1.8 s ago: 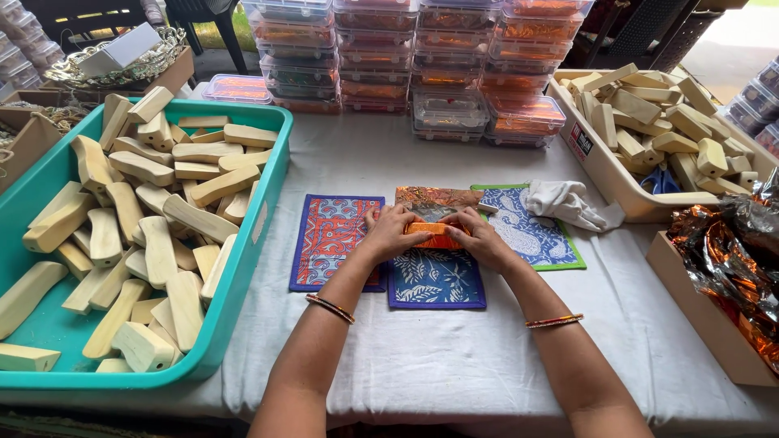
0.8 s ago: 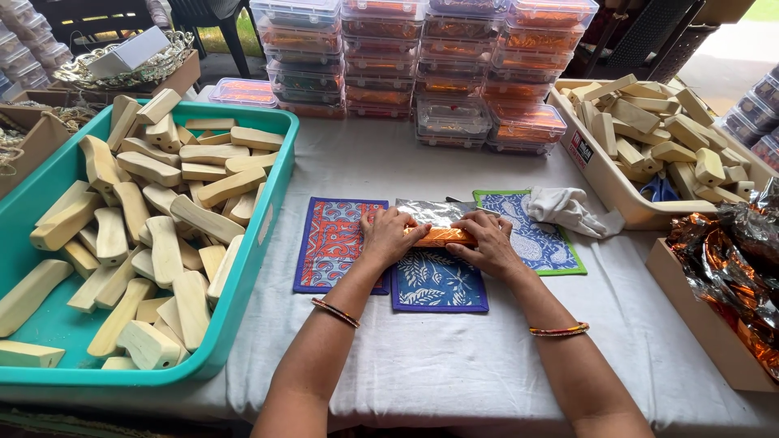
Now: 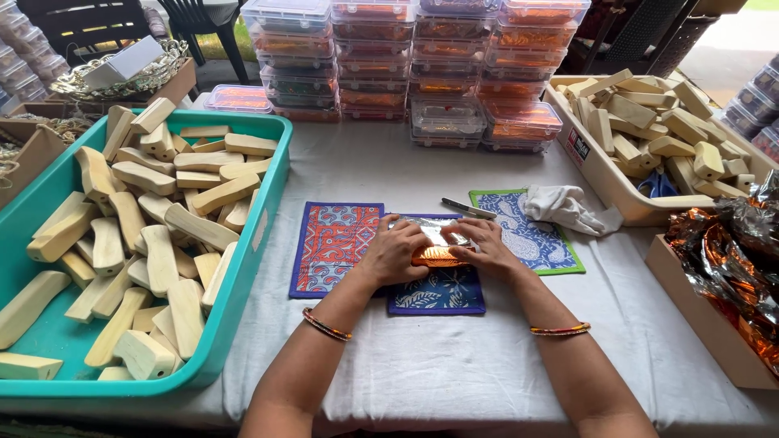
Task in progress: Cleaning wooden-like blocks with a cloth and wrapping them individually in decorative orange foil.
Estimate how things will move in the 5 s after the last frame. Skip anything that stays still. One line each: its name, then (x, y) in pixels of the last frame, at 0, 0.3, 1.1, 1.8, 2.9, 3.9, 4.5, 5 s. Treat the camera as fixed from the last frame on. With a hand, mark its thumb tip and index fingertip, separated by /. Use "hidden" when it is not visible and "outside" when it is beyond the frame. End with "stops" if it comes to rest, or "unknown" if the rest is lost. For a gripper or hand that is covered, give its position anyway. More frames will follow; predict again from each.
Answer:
block wrapped in orange foil: (437, 254) (438, 256) (434, 242) stops
left hand: (428, 268)/(428, 245) (427, 272)/(428, 249) (433, 249)/(418, 234) (428, 235)/(409, 228) (420, 239)/(431, 213) (424, 237)/(433, 222) (420, 233)/(434, 214) (426, 242)/(425, 231)
right hand: (447, 258)/(442, 233) (450, 236)/(445, 215) (447, 245)/(455, 240) (448, 239)/(450, 222) (443, 249)/(449, 235) (446, 254)/(442, 235) (445, 244)/(444, 234) (445, 247)/(441, 237)

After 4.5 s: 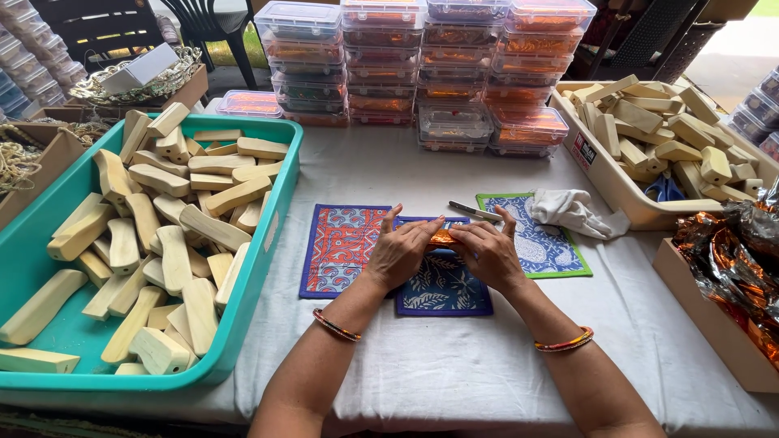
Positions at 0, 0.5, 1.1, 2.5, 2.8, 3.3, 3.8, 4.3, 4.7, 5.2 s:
left hand: (426, 235)/(440, 216) (432, 244)/(431, 234) (426, 247)/(434, 233) (426, 246)/(436, 236) (425, 248)/(437, 236) (429, 248)/(438, 235) (430, 243)/(437, 242) (433, 241)/(437, 242) (432, 241)/(435, 239) (431, 238)/(426, 239)
right hand: (451, 246)/(450, 236) (451, 249)/(447, 239) (448, 252)/(446, 240) (451, 250)/(442, 236) (451, 250)/(445, 240) (451, 250)/(448, 245) (452, 247)/(449, 246) (441, 259)/(448, 243) (442, 254)/(447, 243) (451, 246)/(449, 243)

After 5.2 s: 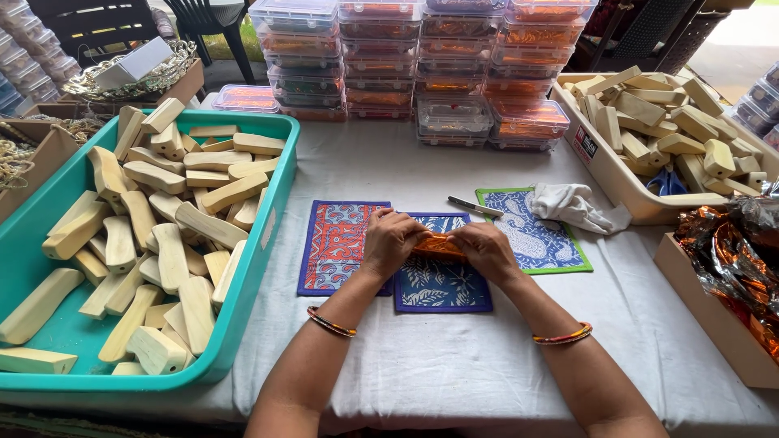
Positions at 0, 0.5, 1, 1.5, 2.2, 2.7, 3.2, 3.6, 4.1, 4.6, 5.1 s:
block wrapped in orange foil: (436, 245) (443, 245) (446, 245) (446, 240) (440, 217) (439, 227) (442, 228) (439, 232) (440, 233) (439, 230) (444, 228)
left hand: (429, 234)/(424, 235) (437, 244)/(439, 234) (445, 263)/(449, 224) (436, 241)/(439, 226) (434, 236)/(423, 209) (441, 247)/(433, 215) (439, 245)/(431, 217) (438, 249)/(433, 219) (439, 252)/(433, 221) (438, 246)/(434, 216) (436, 241)/(443, 207)
right hand: (449, 242)/(447, 239) (451, 242)/(457, 239) (449, 241)/(456, 239) (451, 238)/(458, 230) (446, 234)/(473, 214) (459, 227)/(460, 223) (458, 226)/(460, 219) (461, 228)/(455, 223) (457, 231)/(453, 219) (453, 232)/(458, 229) (466, 225)/(471, 217)

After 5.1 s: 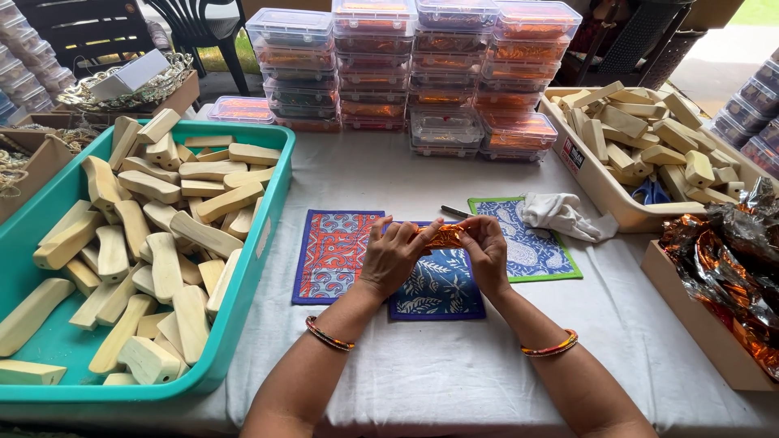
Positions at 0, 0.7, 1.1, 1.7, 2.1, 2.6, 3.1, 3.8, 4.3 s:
block wrapped in orange foil: (438, 237) (429, 233) (430, 236) (422, 232) (424, 233) (429, 234) (438, 254) (428, 251) (425, 248)
left hand: (431, 250)/(437, 217) (420, 240)/(438, 230) (425, 243)/(444, 236) (419, 239)/(435, 222) (419, 239)/(434, 225) (425, 242)/(444, 230) (437, 257)/(451, 249) (432, 252)/(438, 245) (435, 279)/(438, 246)
right hand: (460, 234)/(465, 226) (447, 242)/(462, 219) (452, 237)/(451, 236) (442, 248)/(460, 227) (450, 242)/(467, 225) (455, 240)/(465, 226) (452, 259)/(449, 229) (447, 272)/(436, 260) (444, 268)/(438, 255)

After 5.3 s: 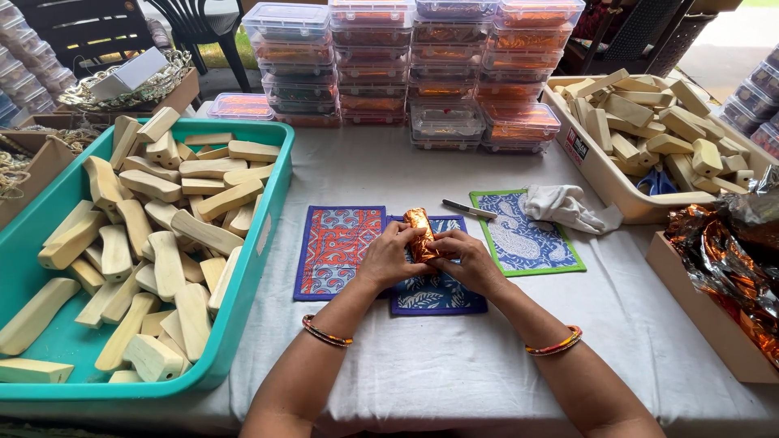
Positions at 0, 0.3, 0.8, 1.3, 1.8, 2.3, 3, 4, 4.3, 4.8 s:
block wrapped in orange foil: (421, 236) (421, 234) (413, 238) (410, 238) (414, 244) (417, 248) (433, 250) (435, 253) (438, 257) (449, 265)
left hand: (429, 269)/(421, 229) (419, 229)/(397, 198) (405, 220)/(404, 216) (394, 215)/(398, 220) (408, 220)/(399, 228) (427, 292)/(409, 214) (430, 290)/(424, 217) (431, 284)/(435, 222) (435, 292)/(441, 229) (437, 283)/(470, 275)
right hand: (434, 261)/(429, 247) (434, 261)/(427, 245) (426, 268)/(417, 255) (424, 275)/(418, 248) (425, 278)/(420, 255) (426, 279)/(425, 257) (445, 246)/(440, 227) (445, 256)/(444, 224) (458, 234)/(448, 229) (470, 249)/(448, 230)

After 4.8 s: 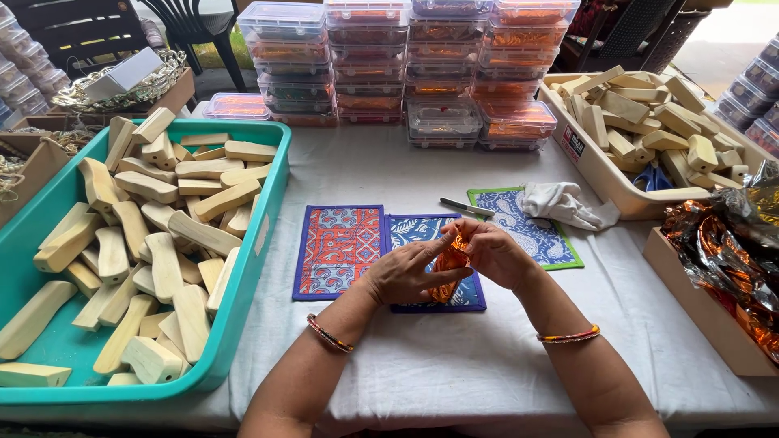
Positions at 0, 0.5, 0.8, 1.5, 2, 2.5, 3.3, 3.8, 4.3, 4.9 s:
block wrapped in orange foil: (449, 264) (448, 266) (446, 268) (422, 251) (420, 254) (426, 261) (477, 225) (477, 221) (477, 216) (535, 199)
left hand: (437, 282)/(470, 274) (440, 286)/(465, 267) (439, 294)/(461, 261) (438, 278)/(428, 232) (430, 275)/(418, 228) (439, 291)/(429, 240) unknown
right hand: (469, 248)/(448, 229) (459, 237)/(455, 236) (453, 237)/(452, 235) (430, 264)/(436, 242) (433, 287)/(417, 222) (433, 295)/(427, 234) (480, 223)/(496, 197) (475, 222)/(495, 193) (477, 217)/(497, 190) (542, 196)/(551, 186)

